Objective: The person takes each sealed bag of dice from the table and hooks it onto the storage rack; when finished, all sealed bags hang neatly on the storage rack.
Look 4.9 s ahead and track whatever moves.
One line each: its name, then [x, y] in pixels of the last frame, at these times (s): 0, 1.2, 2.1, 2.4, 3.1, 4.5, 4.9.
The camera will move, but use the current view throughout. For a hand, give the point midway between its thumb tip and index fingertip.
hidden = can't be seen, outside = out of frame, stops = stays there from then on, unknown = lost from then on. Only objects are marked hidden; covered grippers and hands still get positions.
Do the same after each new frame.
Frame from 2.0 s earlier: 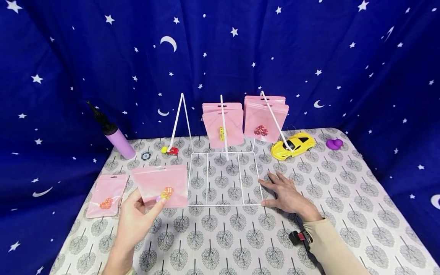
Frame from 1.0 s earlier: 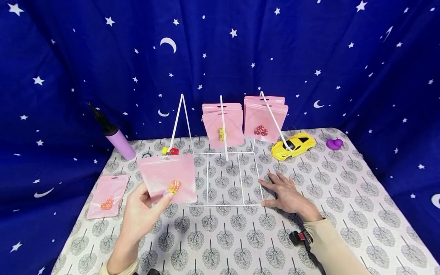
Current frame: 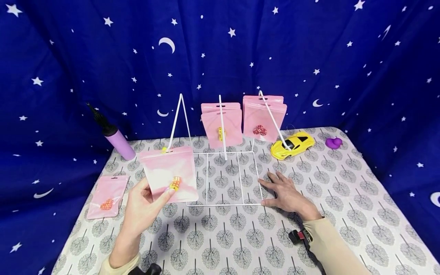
pink sealed bag with yellow, orange and purple dice: [170, 176] [172, 164] [176, 152] [175, 147] [175, 139] [180, 129] [180, 128]
left hand: [177, 184] [178, 174] [181, 161] [181, 156] [181, 146] [186, 136] [187, 136]

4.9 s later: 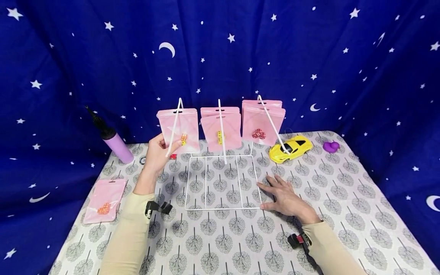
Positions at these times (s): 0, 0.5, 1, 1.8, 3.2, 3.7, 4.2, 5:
left hand: [187, 139] [186, 143] [179, 152] [157, 171] [113, 199] [108, 200] stops

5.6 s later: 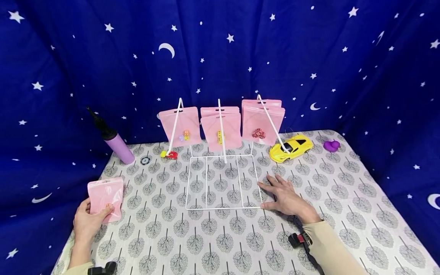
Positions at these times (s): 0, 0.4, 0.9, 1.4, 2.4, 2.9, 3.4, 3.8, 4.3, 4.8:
pink sealed bag with orange dice: [107, 200] [105, 200] [106, 197] [106, 193] [112, 186] [113, 184] [128, 185] [137, 185] [153, 183] [163, 180]
left hand: [109, 202] [108, 203] [112, 199] [112, 194] [119, 188] [121, 185] [133, 185] [143, 186] [156, 182] [165, 178]

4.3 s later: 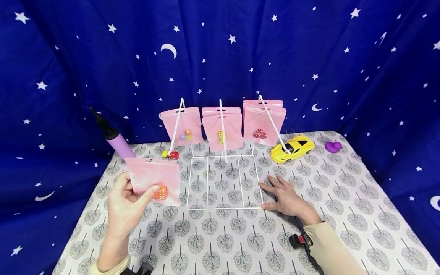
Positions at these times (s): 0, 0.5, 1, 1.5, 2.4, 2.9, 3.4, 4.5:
pink sealed bag with orange dice: [154, 182] [164, 179] [171, 176] [173, 173] [177, 154] [180, 147] [181, 141] [182, 133]
left hand: [158, 181] [167, 178] [173, 175] [177, 171] [183, 153] [186, 144] [186, 139] [188, 131]

